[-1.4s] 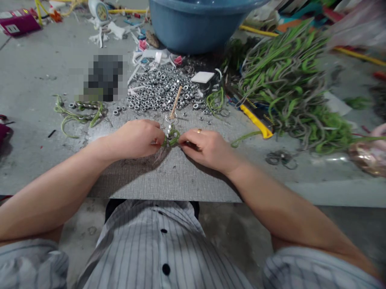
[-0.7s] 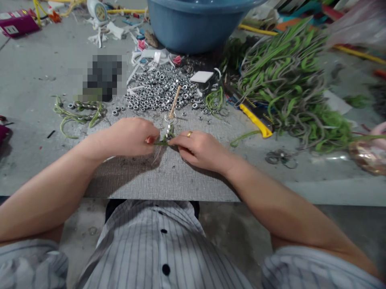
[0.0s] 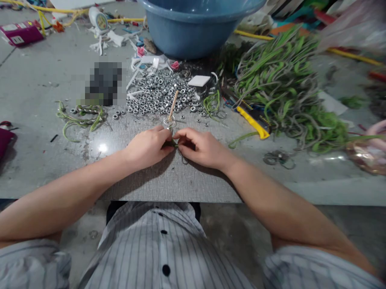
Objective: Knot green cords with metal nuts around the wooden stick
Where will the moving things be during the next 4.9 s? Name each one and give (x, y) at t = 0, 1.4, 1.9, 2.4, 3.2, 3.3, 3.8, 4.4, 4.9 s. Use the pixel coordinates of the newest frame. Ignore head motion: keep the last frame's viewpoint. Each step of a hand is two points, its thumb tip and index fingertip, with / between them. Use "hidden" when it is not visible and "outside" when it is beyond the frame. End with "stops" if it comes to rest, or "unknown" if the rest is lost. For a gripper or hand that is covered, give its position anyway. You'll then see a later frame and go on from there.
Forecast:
right hand: (181, 148)/(173, 143) (183, 150)/(177, 152) (176, 143)/(176, 148) (175, 139)/(169, 140) (178, 144)/(172, 143) (178, 144)/(172, 143) (178, 144)/(173, 142) (176, 142)/(172, 144) (177, 142)/(174, 145)

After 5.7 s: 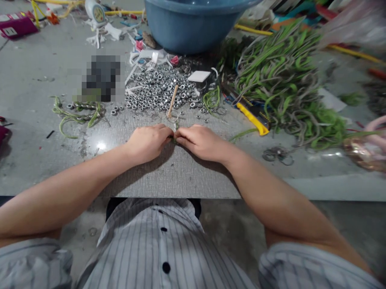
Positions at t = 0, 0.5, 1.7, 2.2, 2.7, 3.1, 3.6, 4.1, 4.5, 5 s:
green and grey knotted cord with metal nuts: (176, 131) (176, 129) (175, 138) (176, 137) (177, 138) (177, 139) (177, 138) (174, 138) (174, 135) (174, 139)
left hand: (166, 138)/(168, 137) (164, 145)/(169, 140) (160, 150)/(168, 156) (162, 150)/(172, 147) (157, 157)/(170, 163) (156, 162)/(169, 169) (158, 161)/(172, 167) (160, 139)/(168, 141) (163, 141)/(167, 141) (162, 142)/(171, 140)
right hand: (175, 139)/(176, 144) (177, 140)/(175, 144) (182, 134)/(177, 133) (184, 133)/(177, 132) (184, 130)/(178, 130) (183, 129)/(179, 129) (185, 130)/(181, 130) (177, 140)/(172, 140) (174, 150)/(168, 149) (174, 143)/(175, 146)

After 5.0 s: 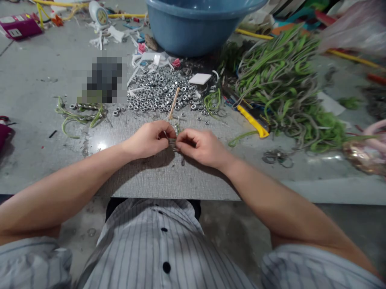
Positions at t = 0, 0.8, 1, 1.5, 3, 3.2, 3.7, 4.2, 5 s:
left hand: (164, 143)/(172, 141) (172, 141)/(171, 144) (170, 140)/(171, 143) (167, 138)/(169, 141) (169, 145)/(173, 145) (174, 149)/(175, 145) (173, 144)/(175, 145) (174, 145)/(172, 146) (173, 139)/(168, 146)
right hand: (176, 144)/(177, 147) (183, 138)/(176, 136) (183, 140)/(179, 139) (181, 142)/(177, 143) (184, 143)/(177, 146) (185, 142)/(179, 145) (183, 145)/(179, 145) (182, 146)/(182, 144) (182, 147)/(171, 148)

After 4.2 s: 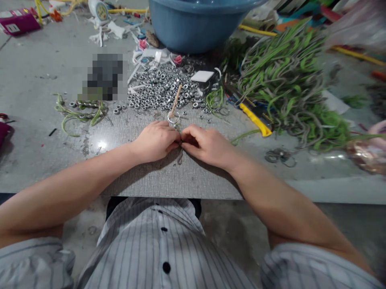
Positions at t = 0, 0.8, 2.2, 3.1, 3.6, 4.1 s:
left hand: (175, 144)/(174, 144) (174, 137)/(169, 144) (170, 140)/(172, 142) (175, 143)/(172, 143) (170, 138)/(172, 143) (170, 137)/(172, 142)
right hand: (183, 145)/(183, 143) (183, 146)/(172, 147) (186, 145)/(187, 148) (181, 140)/(180, 144) (181, 139)/(178, 140) (184, 143)/(186, 145)

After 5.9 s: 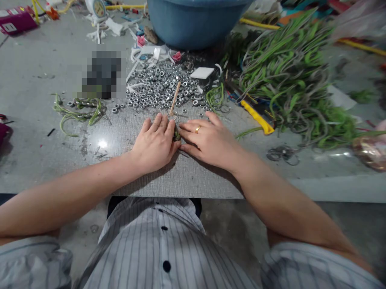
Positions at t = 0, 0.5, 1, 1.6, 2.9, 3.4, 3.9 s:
left hand: (177, 141)/(173, 121) (180, 144)/(172, 117) (178, 149)/(172, 120) (175, 149)/(172, 124) (171, 156)/(172, 144) (164, 168)/(169, 158) (164, 139)/(167, 138)
right hand: (181, 142)/(175, 133) (181, 138)/(173, 137) (187, 135)/(185, 140) (196, 132)/(192, 136) (177, 144)/(182, 126) (173, 150)/(178, 123) (174, 156)/(175, 127)

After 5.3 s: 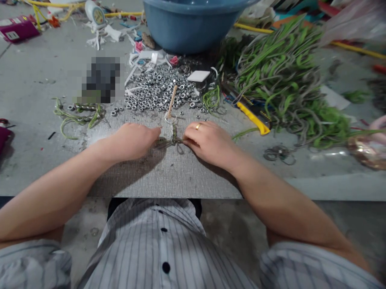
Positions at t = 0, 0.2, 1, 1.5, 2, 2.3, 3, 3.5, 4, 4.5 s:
left hand: (149, 140)/(149, 140) (152, 139)/(150, 140) (158, 139)/(161, 139) (161, 144)/(160, 144) (162, 144)/(162, 145) (161, 143)/(162, 145) (161, 142)/(161, 143) (160, 142)/(161, 143) (160, 145)/(162, 150) (165, 146)/(160, 146)
right hand: (185, 139)/(185, 144) (184, 139)/(185, 144) (178, 147)/(181, 149) (175, 150)/(172, 140) (177, 143)/(178, 144) (178, 140)/(176, 142) (180, 138)/(181, 142) (175, 140)/(176, 143) (178, 155)/(182, 160) (175, 152)/(176, 156)

